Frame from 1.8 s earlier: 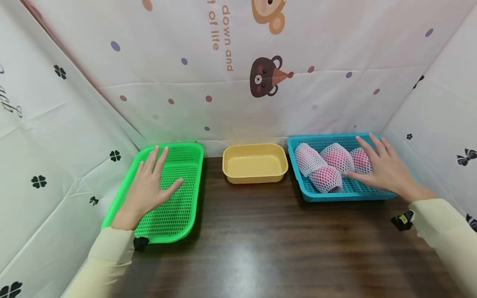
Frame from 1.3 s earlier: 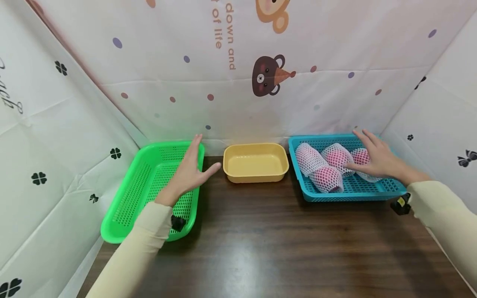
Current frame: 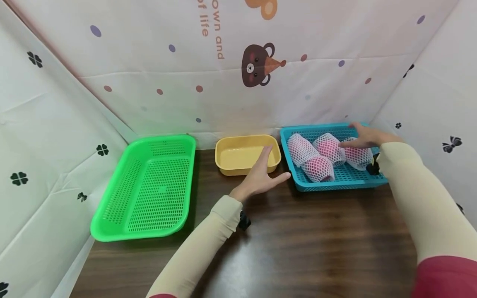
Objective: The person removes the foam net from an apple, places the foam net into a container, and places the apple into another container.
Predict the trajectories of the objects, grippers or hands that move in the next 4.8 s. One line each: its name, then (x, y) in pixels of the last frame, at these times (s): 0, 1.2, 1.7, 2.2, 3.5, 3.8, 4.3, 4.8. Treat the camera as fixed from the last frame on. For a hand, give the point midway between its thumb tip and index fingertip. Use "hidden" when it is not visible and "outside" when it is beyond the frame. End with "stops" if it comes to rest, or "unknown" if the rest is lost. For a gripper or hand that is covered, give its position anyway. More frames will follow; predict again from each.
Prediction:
red apple: (355, 152) (355, 152) (355, 152) hidden (348, 148) (349, 148) (350, 147) (356, 141)
white foam net: (358, 155) (358, 155) (358, 155) hidden (348, 150) (348, 150) (351, 150) (357, 144)
left hand: (283, 159) (300, 169) stops
right hand: (349, 135) (355, 144) unknown

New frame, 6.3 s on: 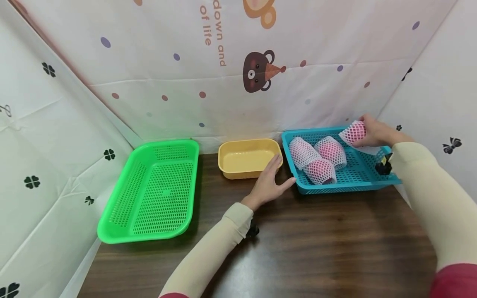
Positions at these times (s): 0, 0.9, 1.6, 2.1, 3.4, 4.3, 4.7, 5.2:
red apple: (357, 132) (349, 135) (334, 141) (324, 142) (292, 152) (263, 165) (257, 171) (253, 176)
white foam net: (356, 134) (346, 135) (331, 142) (322, 142) (289, 152) (261, 166) (255, 172) (250, 177)
left hand: (291, 167) (271, 166) (257, 167) (249, 168) (237, 174) (230, 179) stops
right hand: (359, 132) (350, 136) (334, 141) (324, 143) (291, 151) (264, 165) (257, 172) (252, 178)

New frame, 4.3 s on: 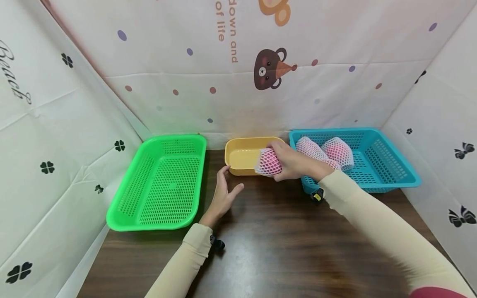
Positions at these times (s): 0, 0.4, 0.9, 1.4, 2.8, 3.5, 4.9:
red apple: (271, 162) (264, 168) (259, 174) (257, 180) (251, 186) stops
white foam net: (268, 163) (262, 169) (257, 174) (254, 180) (248, 186) (249, 185) (258, 182)
left hand: (237, 175) (234, 176) (233, 176) (233, 178) (232, 179) (233, 180) (245, 182)
right hand: (271, 163) (264, 170) (259, 175) (257, 181) (251, 187) (251, 185) (265, 184)

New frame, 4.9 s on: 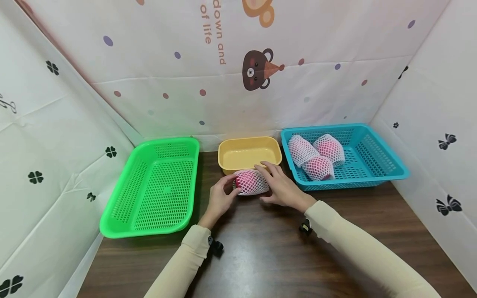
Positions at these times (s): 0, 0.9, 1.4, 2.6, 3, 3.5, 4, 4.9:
red apple: (245, 182) (244, 183) (243, 185) (241, 186) (239, 186) (235, 187) (231, 188) (226, 191)
white foam net: (252, 182) (255, 183) (255, 184) (252, 185) (249, 185) (247, 184) (245, 181) (242, 168)
left hand: (240, 182) (247, 184) (246, 186) (244, 189) (242, 189) (239, 187) (235, 186) (228, 191)
right hand: (259, 183) (264, 186) (267, 185) (260, 182) (259, 183) (259, 179) (257, 174) (251, 158)

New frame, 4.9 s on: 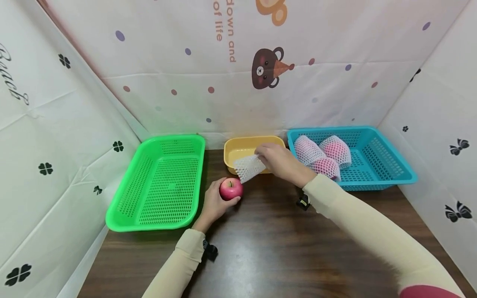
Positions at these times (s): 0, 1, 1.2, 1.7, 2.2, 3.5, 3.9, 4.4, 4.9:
white foam net: (249, 167) (242, 145) (242, 142) (240, 148) (237, 151) (242, 154) stops
right hand: (258, 157) (252, 143) (250, 144) (244, 153) (242, 156) (247, 159) (245, 159) (246, 167) (245, 177)

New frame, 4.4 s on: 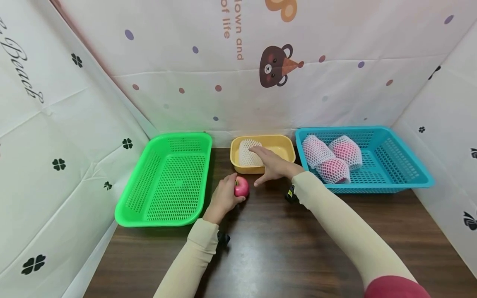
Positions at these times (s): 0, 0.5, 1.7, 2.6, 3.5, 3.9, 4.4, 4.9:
red apple: (239, 187) (240, 187) (232, 174) (182, 154) (172, 157) (172, 160) (171, 163) (171, 163)
left hand: (242, 187) (242, 191) (234, 174) (184, 155) (173, 158) (172, 161) stops
right hand: (253, 167) (251, 177) (242, 179) (218, 181) (203, 184) (201, 190) stops

